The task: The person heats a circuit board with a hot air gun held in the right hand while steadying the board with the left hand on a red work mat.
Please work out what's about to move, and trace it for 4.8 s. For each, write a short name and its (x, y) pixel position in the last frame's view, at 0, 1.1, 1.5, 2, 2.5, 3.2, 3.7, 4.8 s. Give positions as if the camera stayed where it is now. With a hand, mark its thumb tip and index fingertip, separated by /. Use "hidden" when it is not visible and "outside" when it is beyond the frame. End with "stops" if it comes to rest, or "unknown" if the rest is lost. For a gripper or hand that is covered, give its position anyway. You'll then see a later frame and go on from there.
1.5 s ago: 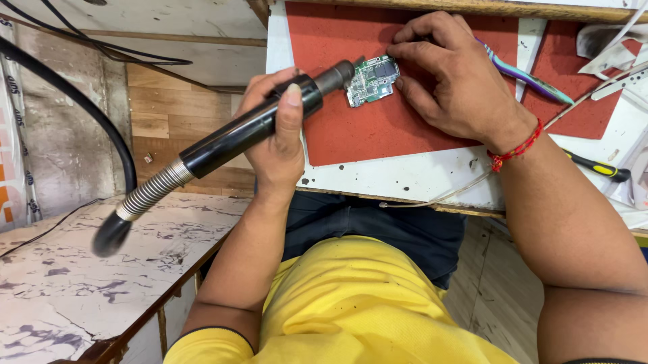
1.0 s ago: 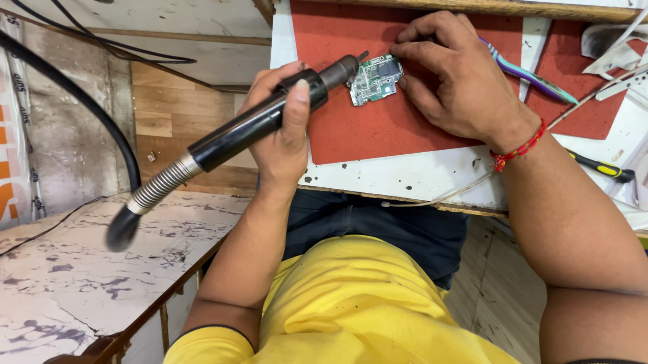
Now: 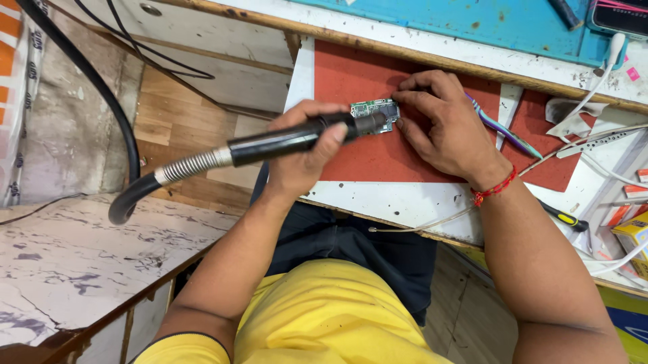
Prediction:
black hot air gun: (291, 141) (286, 155) (290, 151) (295, 151) (299, 152) (286, 158) (282, 157) (280, 148)
left hand: (345, 129)/(338, 111) (335, 134)/(332, 125) (344, 137)/(342, 128) (350, 141)/(346, 130) (357, 147)/(351, 134) (334, 144)/(328, 126) (334, 137)/(325, 122) (335, 133)/(327, 115)
right hand: (402, 123)/(396, 95) (409, 144)/(402, 116) (411, 139)/(405, 112) (409, 133)/(402, 101) (411, 133)/(403, 102) (397, 136)/(389, 108) (397, 135)/(389, 107) (398, 124)/(392, 98)

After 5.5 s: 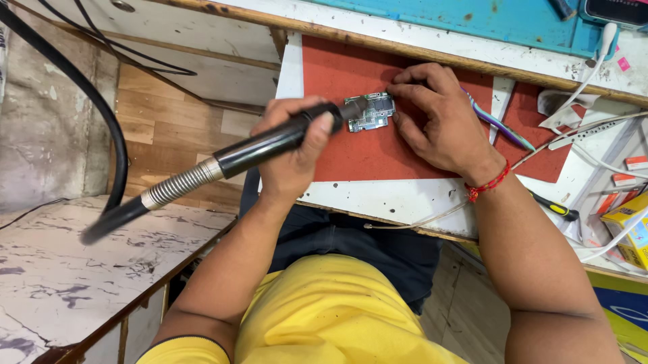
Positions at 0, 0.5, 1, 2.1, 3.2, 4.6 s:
black hot air gun: (273, 142) (269, 141) (273, 144) (261, 138) (287, 150) (283, 150)
left hand: (333, 124)/(321, 106) (330, 122)/(321, 109) (331, 126)/(323, 111) (320, 114)/(312, 102) (339, 131)/(328, 112) (337, 129)/(327, 110)

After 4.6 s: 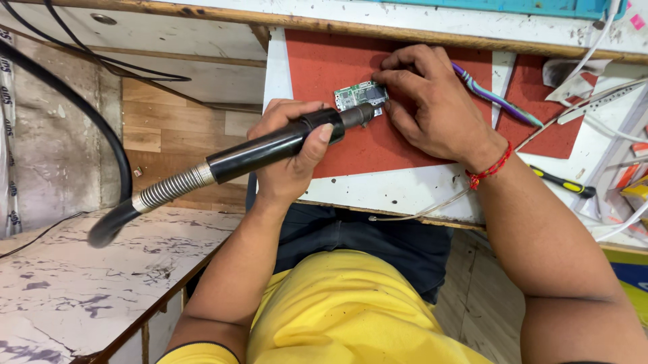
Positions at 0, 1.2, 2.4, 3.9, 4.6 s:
right hand: (392, 106)/(377, 79) (392, 109)/(378, 78) (389, 108)/(380, 80) (556, 80)/(526, 71) (383, 114)/(379, 81)

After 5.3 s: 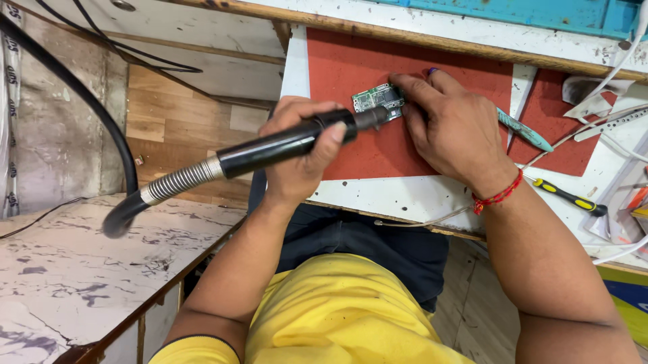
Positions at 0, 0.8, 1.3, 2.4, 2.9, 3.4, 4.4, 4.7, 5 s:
black hot air gun: (283, 146) (280, 141) (277, 138) (273, 134) (275, 141) (275, 141) (279, 139) (273, 135) (287, 144)
left hand: (341, 125)/(331, 110) (339, 118)/(327, 99) (338, 118)/(325, 97) (329, 111)/(322, 96) (328, 120)/(320, 100) (329, 113)/(320, 98) (338, 122)/(325, 102) (335, 121)/(323, 103) (347, 126)/(333, 105)
right hand: (407, 107)/(397, 76) (407, 107)/(402, 77) (407, 103)/(405, 71) (448, 93)/(424, 74) (403, 108)/(401, 75) (403, 109)/(400, 78) (405, 109)/(403, 80) stops

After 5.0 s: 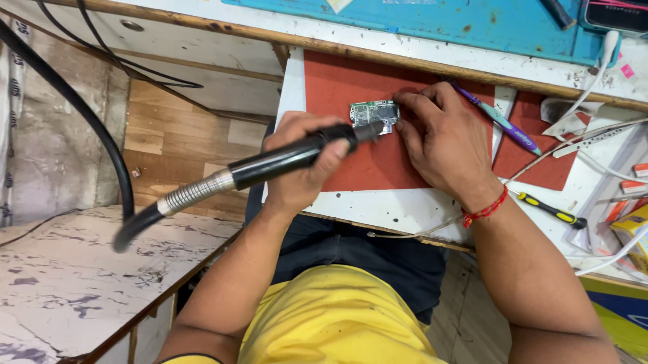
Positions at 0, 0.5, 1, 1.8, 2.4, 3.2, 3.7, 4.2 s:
black hot air gun: (289, 158) (293, 162) (285, 159) (271, 153) (289, 157) (273, 145) stops
left hand: (345, 142)/(333, 123) (347, 148)/(335, 124) (336, 143)/(327, 124) (331, 136)/(322, 119) (341, 143)/(329, 123) (330, 133)/(321, 117) (336, 135)/(325, 117) (331, 136)/(325, 119)

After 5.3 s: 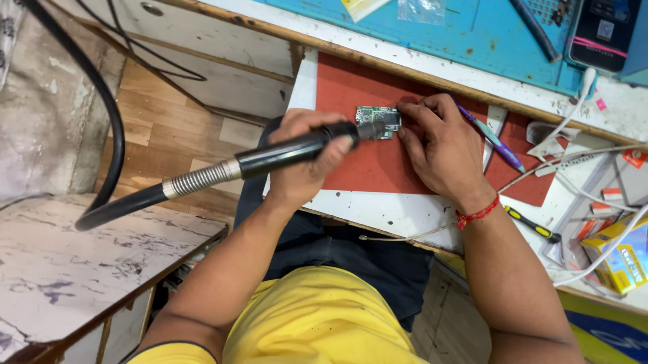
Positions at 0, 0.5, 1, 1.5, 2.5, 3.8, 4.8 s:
black hot air gun: (294, 151) (288, 147) (287, 151) (282, 147) (277, 147) (294, 157) (296, 153)
left hand: (348, 139)/(334, 117) (341, 134)/(329, 115) (342, 141)/(330, 122) (336, 133)/(325, 118) (332, 135)/(323, 118) (350, 146)/(338, 129) (349, 144)/(338, 128)

